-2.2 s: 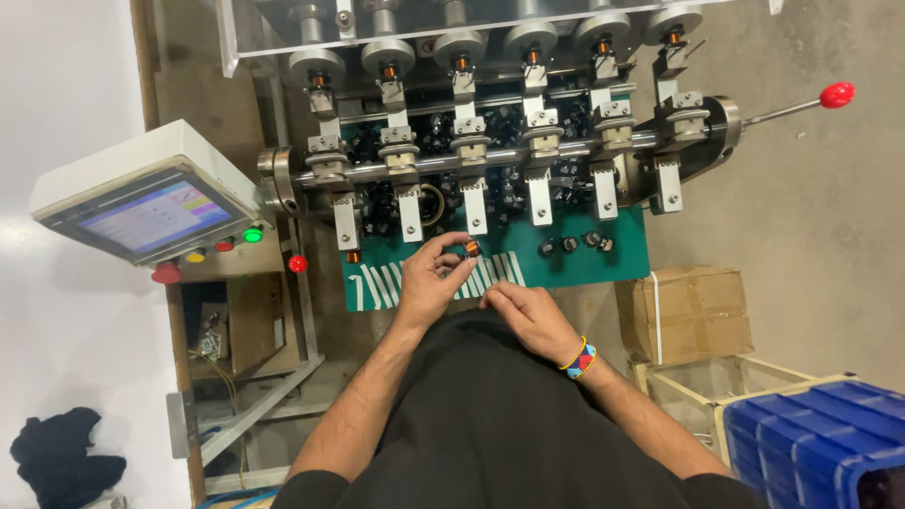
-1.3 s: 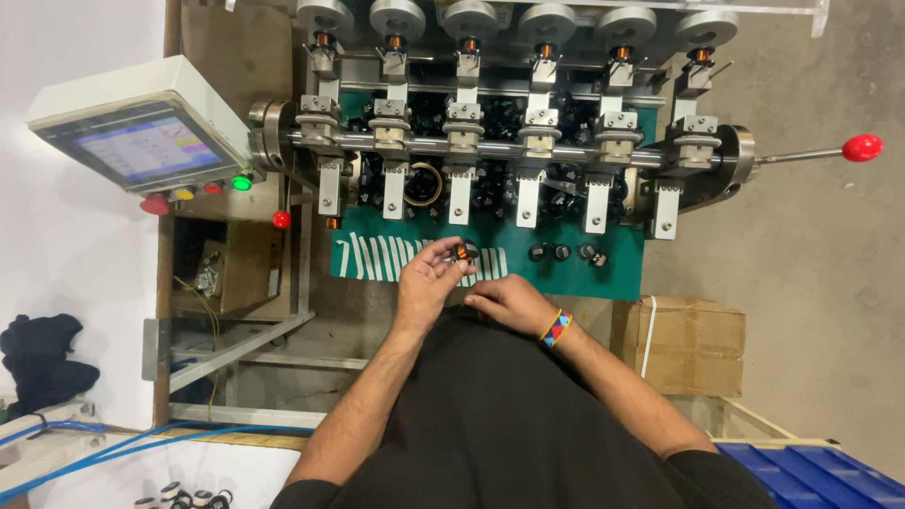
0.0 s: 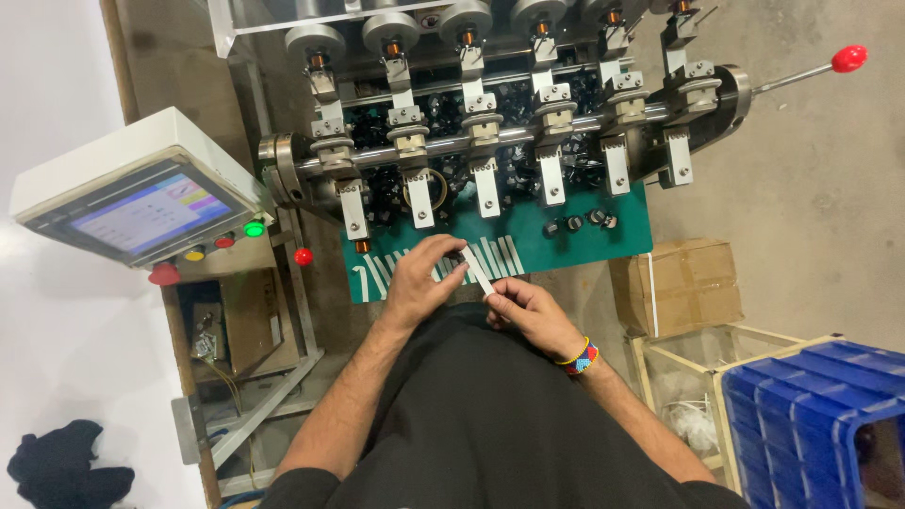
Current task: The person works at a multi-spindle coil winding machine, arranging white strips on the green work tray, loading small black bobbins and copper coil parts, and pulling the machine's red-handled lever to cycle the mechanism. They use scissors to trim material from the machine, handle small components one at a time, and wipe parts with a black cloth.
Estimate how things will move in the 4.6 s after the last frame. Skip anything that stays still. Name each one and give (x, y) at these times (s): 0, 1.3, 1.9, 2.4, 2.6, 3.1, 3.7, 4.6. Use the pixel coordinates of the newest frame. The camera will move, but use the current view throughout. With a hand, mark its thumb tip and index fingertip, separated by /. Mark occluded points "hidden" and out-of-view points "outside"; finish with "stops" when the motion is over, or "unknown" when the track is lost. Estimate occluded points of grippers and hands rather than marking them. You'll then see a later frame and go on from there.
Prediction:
copper-wound bobbin: (457, 256) (536, 253) (562, 231) (550, 228) (550, 228) (550, 228) (550, 228) hidden
copper-wound bobbin: (362, 246) (362, 246) (362, 246) (363, 245) (366, 250) (425, 294) (500, 270) (459, 267)
white tape strip: (478, 271) (533, 254) hidden hidden hidden hidden hidden hidden
left hand: (466, 269)/(462, 245) (534, 257)/(522, 234) (343, 212)/(335, 209) (370, 258)/(378, 258) (369, 276)/(379, 282) (421, 308)/(424, 278) (493, 281)/(496, 253) (459, 281)/(443, 259)
right hand: (487, 295)/(481, 299) (552, 278)/(542, 248) (554, 235)/(562, 228) (378, 246)/(365, 250) (369, 234)/(360, 249) (432, 269)/(452, 299) (505, 263)/(501, 268) (516, 241)/(514, 224)

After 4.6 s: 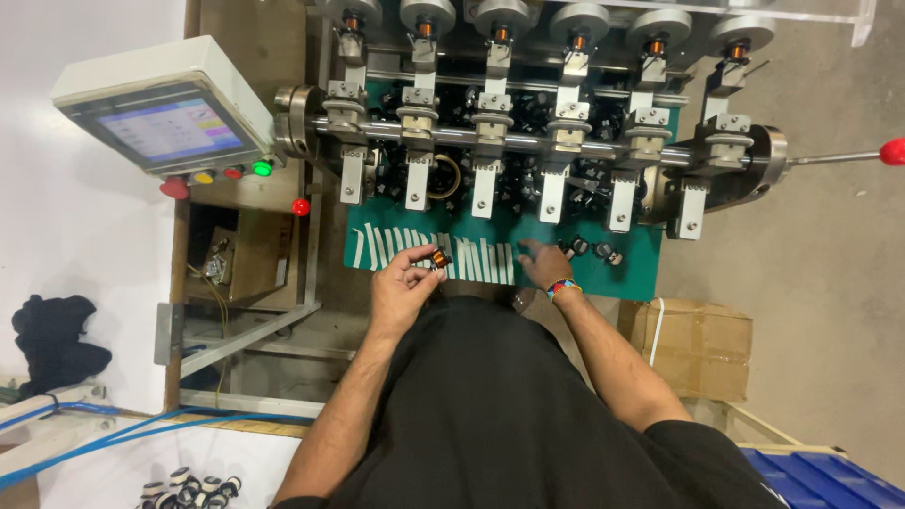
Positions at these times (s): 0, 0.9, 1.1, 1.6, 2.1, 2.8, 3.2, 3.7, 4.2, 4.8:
copper-wound bobbin: (440, 259) (447, 253) (423, 246) (452, 261) (497, 267) (583, 274) (588, 263) hidden hidden hidden
white tape strip: hidden (451, 287) (440, 269) (450, 266) (490, 265) (580, 273) hidden hidden hidden hidden
left hand: (438, 273)/(430, 248) (439, 275)/(451, 249) (428, 266)/(431, 238) (435, 262)/(452, 250) (488, 275)/(491, 221) (531, 256)/(518, 217) (529, 212)/(528, 173) (536, 222)/(535, 182) (495, 177)/(522, 171) (509, 194)/(514, 198)
right hand: (516, 252)/(520, 235) (452, 264)/(460, 243) (445, 289)/(443, 288) (467, 263)/(468, 255) (502, 287)/(505, 258) (579, 281)/(589, 263) (576, 340)/(582, 321) (568, 366)/(567, 365) (558, 372)/(554, 372) (549, 356)/(546, 353)

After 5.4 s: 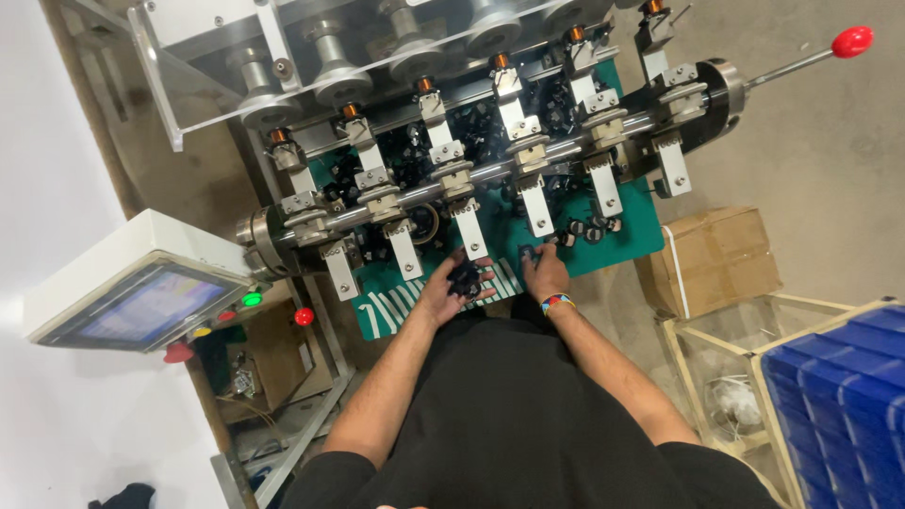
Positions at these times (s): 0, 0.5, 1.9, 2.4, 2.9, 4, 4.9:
handful of empty black bobbins: (465, 277) (473, 284) (549, 260) (548, 266) (525, 291) (490, 307) (484, 287)
empty black bobbin: hidden hidden hidden (595, 232) (607, 220) stops
left hand: (456, 251)/(475, 244) (465, 251)/(485, 252) (569, 258)/(558, 240) (568, 249)/(557, 224) (526, 265)/(528, 262) (488, 279)/(497, 282) (505, 287)/(488, 258)
right hand: (519, 251)/(538, 240) (520, 264)/(518, 244) (644, 201)/(628, 207) (579, 233)/(570, 227) (592, 219)/(586, 217) (539, 235)/(533, 229) (506, 273)/(493, 263)

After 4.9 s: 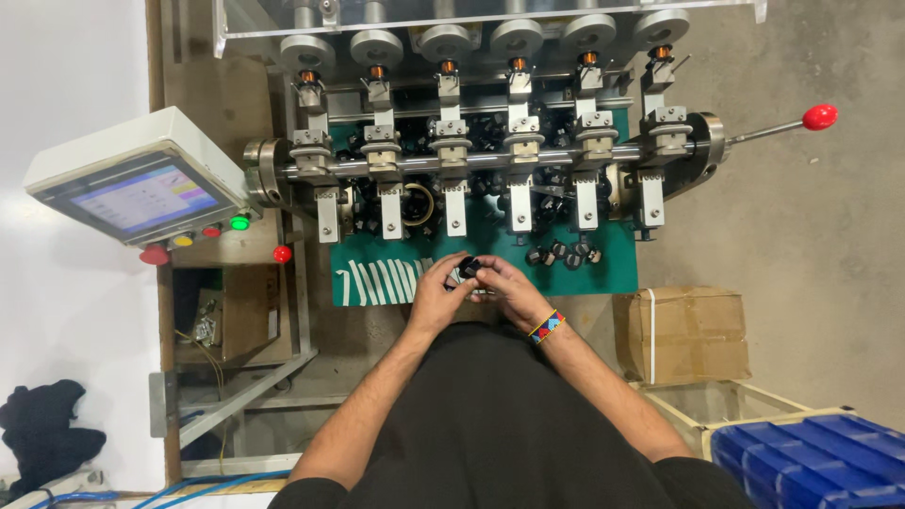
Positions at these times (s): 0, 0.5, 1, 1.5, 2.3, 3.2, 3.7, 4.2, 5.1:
handful of empty black bobbins: (457, 277) (437, 274) (415, 314) (393, 285) hidden hidden hidden hidden hidden
empty black bobbin: (471, 266) (449, 265) (456, 246) stops
empty black bobbin: hidden hidden hidden (396, 273) (397, 250) stops
empty black bobbin: hidden hidden hidden hidden (357, 296) (332, 253) stops
left hand: (477, 282)/(468, 251) (448, 275)/(446, 257) (421, 294)/(425, 288) (407, 284)/(403, 260) (375, 289)/(385, 281) (354, 292)/(364, 297) (363, 322)/(361, 327) (353, 347)/(353, 358) (416, 398)/(418, 399)
right hand: (481, 271)/(473, 261) (468, 269)/(466, 265) (474, 252)/(473, 247) (425, 279)/(422, 274) (423, 249)/(419, 253) (367, 253)/(363, 253) (417, 290)/(424, 272) (528, 276)/(528, 264) (554, 271)/(562, 256)

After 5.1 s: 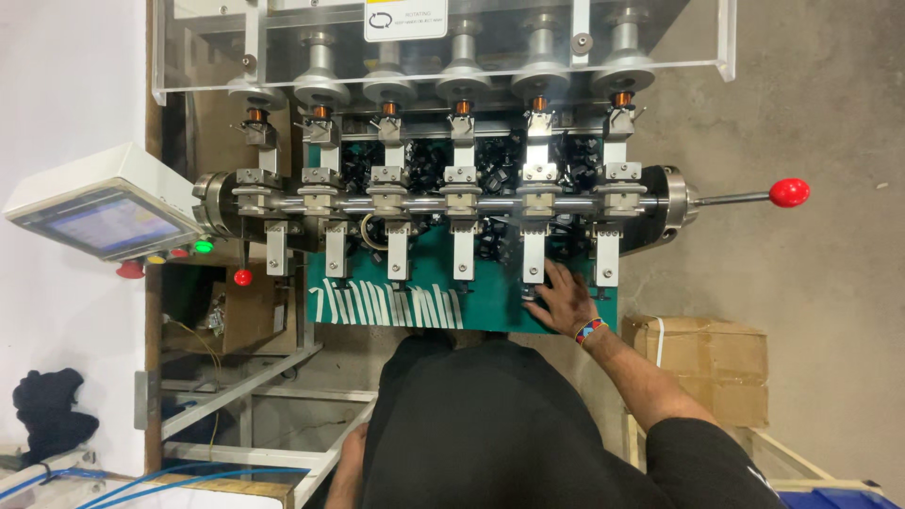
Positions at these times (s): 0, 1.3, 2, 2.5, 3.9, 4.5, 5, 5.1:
black cloth: (51, 411) (51, 411) (51, 411) (51, 411) (51, 411) (67, 400) (213, 407) (212, 401)
bunch of taped coils: (559, 290) (552, 285) (539, 282) (466, 310) outside stops
left hand: (383, 417)/(388, 416) (372, 386)/(375, 397) (379, 391)/(378, 401) (365, 409)/(366, 417) (99, 404)/(75, 399) (105, 402)/(102, 393) (151, 424)/(183, 369) (158, 413)/(203, 358)
right hand: (530, 305)/(540, 289) (537, 300)/(537, 286) (522, 291)/(525, 278) (446, 332)/(444, 315) (288, 385)/(286, 376) (326, 371)/(323, 354) (221, 432)/(227, 405) (193, 465)/(187, 413)

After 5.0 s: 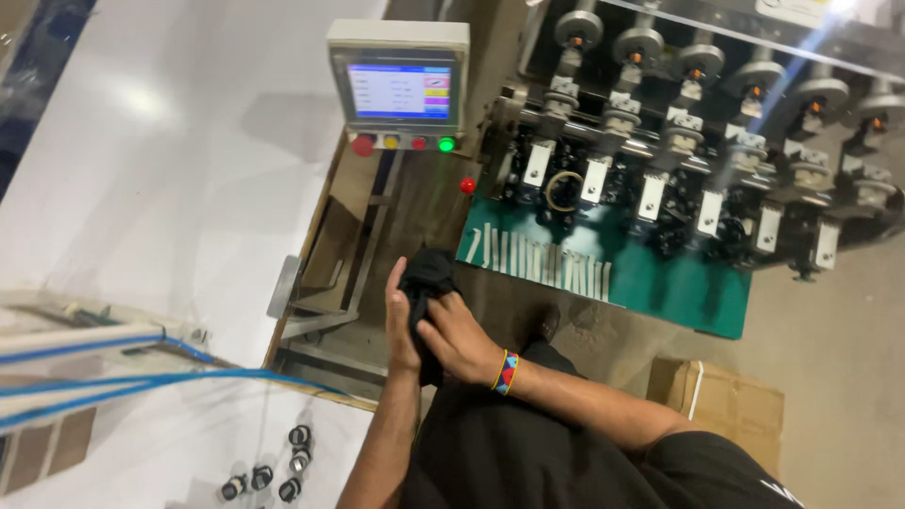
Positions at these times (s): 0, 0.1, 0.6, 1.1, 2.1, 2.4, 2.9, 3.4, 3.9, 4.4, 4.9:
black cloth: (426, 300) (439, 290) (529, 279) (600, 249) (619, 231) (575, 271) (678, 321) (669, 306) (660, 265) (726, 343) (660, 294)
left hand: (387, 293)/(399, 256) (383, 287)/(414, 253) (515, 317)/(532, 278) (622, 259)/(577, 213) (618, 232)/(599, 199) (570, 246)/(573, 250) (477, 322)/(467, 314) (463, 356)/(455, 368) (466, 364)/(460, 372) (452, 391)/(452, 406) (496, 331)/(488, 329)
right hand: (423, 328)/(422, 307) (423, 345)/(421, 293) (534, 260)/(535, 259) (627, 255)/(569, 237) (591, 239)/(581, 234) (568, 281)/(566, 286) (634, 293)/(649, 274) (621, 292)/(623, 270) (622, 265)/(614, 244) (696, 314)/(713, 302) (618, 288)/(617, 268)

